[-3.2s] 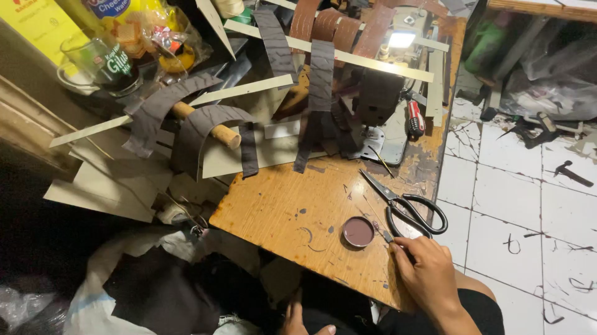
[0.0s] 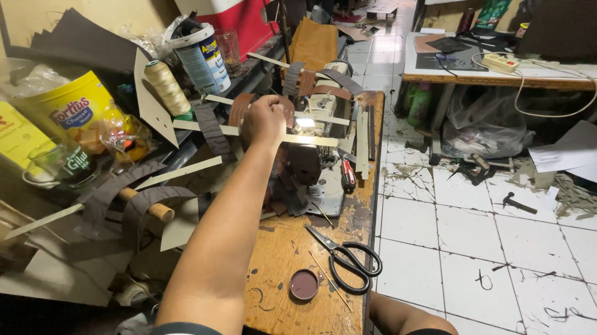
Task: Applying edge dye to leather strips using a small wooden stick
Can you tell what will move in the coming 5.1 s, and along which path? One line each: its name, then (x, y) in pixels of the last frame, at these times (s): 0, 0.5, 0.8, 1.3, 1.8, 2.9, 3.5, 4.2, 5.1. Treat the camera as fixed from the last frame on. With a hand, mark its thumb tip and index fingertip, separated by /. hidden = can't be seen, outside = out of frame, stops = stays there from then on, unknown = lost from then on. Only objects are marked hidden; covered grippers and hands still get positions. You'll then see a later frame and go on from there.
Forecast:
brown stitched leather strip: (278, 108) (269, 95) (259, 180) (253, 296) outside outside outside outside outside
left hand: (276, 105)/(280, 99) (259, 94)/(254, 82) (246, 197)/(247, 191) (244, 323)/(239, 311) outside outside outside/(232, 333) outside outside

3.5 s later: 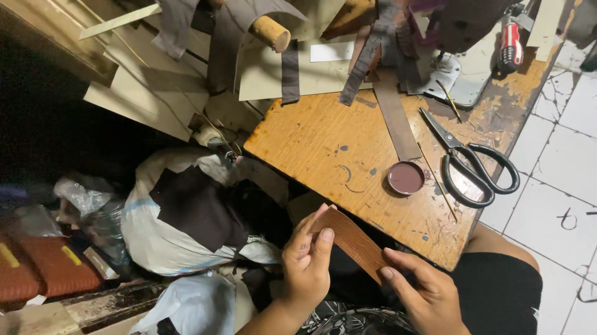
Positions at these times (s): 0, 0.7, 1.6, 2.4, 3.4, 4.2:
brown stitched leather strip: (354, 241) (334, 236) (308, 218) (296, 201) (314, 205) (338, 220)
thin wooden dye stick: (437, 181) (437, 181) (437, 181) (430, 197) (430, 202) (376, 237)
left hand: (326, 233)/(325, 208) (347, 249)/(346, 229) (318, 228)/(316, 226) (315, 223)/(289, 198) (312, 219)/(313, 200) (332, 232)/(335, 205)
right hand: (387, 273)/(387, 253) (393, 259)/(395, 244) (461, 223)/(472, 207) (455, 217)/(459, 214) (458, 225)/(462, 217) (413, 263)/(412, 247)

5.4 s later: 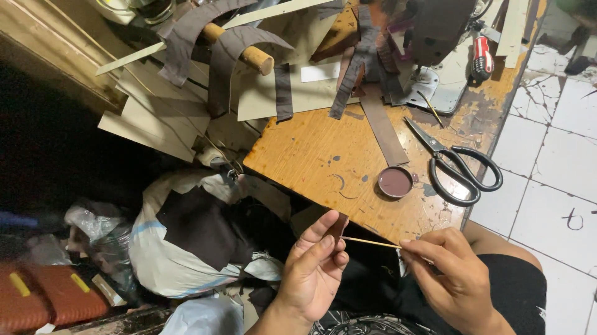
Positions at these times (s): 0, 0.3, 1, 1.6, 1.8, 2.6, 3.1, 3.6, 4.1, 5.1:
brown stitched leather strip: (338, 229) (338, 230) (338, 229) (337, 228) (337, 228) (337, 227) (315, 222) (324, 224) (336, 229) (338, 232)
thin wooden dye stick: (371, 242) (377, 233) (375, 232) (371, 243) (371, 250) (382, 239) (419, 197) (424, 204) (377, 242) (372, 239)
left hand: (332, 240)/(334, 215) (333, 241)/(334, 216) (333, 241)/(334, 216) (333, 239)/(333, 214) (334, 238)/(334, 213) (334, 239)/(332, 216) (323, 236)/(317, 218) (322, 233)/(320, 216) (327, 237)/(331, 222) (331, 240)/(334, 225)
right hand: (407, 257)/(403, 243) (408, 252)/(407, 238) (405, 254)/(405, 241) (408, 260)/(408, 252) (406, 263)/(405, 257) (418, 259)/(419, 247) (445, 219)/(445, 214) (452, 228)/(455, 223) (412, 264)/(415, 251) (404, 262)/(407, 252)

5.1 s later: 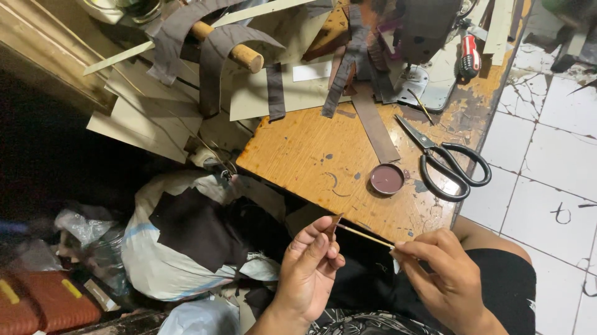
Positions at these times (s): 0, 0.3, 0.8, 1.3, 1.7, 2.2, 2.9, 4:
brown stitched leather strip: (332, 229) (334, 229) (333, 229) (333, 232) (303, 227) (327, 239) (346, 236) (305, 239)
thin wooden dye stick: (366, 235) (370, 230) (370, 231) (371, 230) (381, 233) (367, 248) (397, 230) (413, 193)
left hand: (325, 237)/(328, 222) (326, 239)/(328, 223) (325, 240)/(327, 224) (328, 243)/(329, 227) (347, 244)/(350, 238) (359, 259)/(369, 247) (315, 241)/(264, 211) (292, 236)/(289, 228)
right hand: (397, 257)/(399, 247) (400, 251)/(404, 241) (401, 252)/(403, 243) (402, 251)/(404, 241) (397, 257)/(396, 252) (377, 264)/(373, 257) (407, 250)/(408, 243) (435, 211)/(438, 209)

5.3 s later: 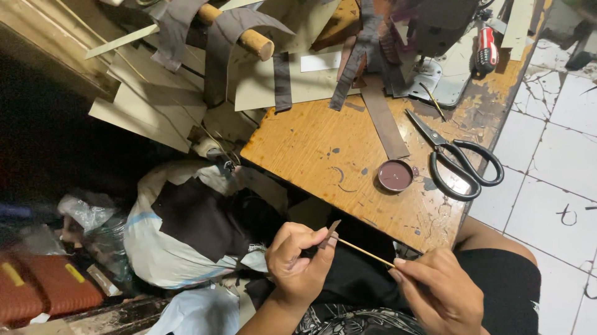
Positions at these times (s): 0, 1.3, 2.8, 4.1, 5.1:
brown stitched leather strip: (327, 235) (329, 237) (325, 238) (306, 231) (312, 200)
thin wooden dye stick: (364, 251) (367, 254) (369, 245) (410, 198) (422, 193)
left hand: (331, 235)/(325, 235) (333, 236)/(327, 238) (327, 239)/(322, 237) (298, 236)/(302, 223) (305, 230)/(303, 201)
right hand: (391, 271)/(397, 262) (392, 273)/(400, 262) (396, 267)/(404, 260) (430, 226)/(435, 221) (449, 216)/(451, 215)

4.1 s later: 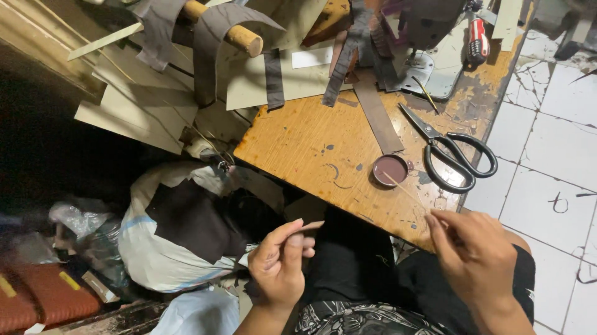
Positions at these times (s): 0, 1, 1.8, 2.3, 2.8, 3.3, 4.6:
brown stitched leather strip: (303, 230) (309, 198) (330, 202) (330, 202) (330, 203) (330, 203) (338, 212)
thin wooden dye stick: (407, 193) (418, 187) (374, 243) (361, 259) (361, 257) (362, 263) (369, 242)
left hand: (295, 236)/(299, 222) (303, 229)/(300, 199) (320, 238)/(321, 200) (321, 239)/(323, 201) (320, 239)/(324, 201) (320, 238)/(323, 200) (328, 252)/(331, 205)
right hand: (427, 220)/(433, 215) (446, 210)/(448, 208) (404, 266)/(410, 255) (390, 279)/(391, 265) (389, 275)/(392, 264) (394, 281)/(396, 268) (400, 262)/(402, 251)

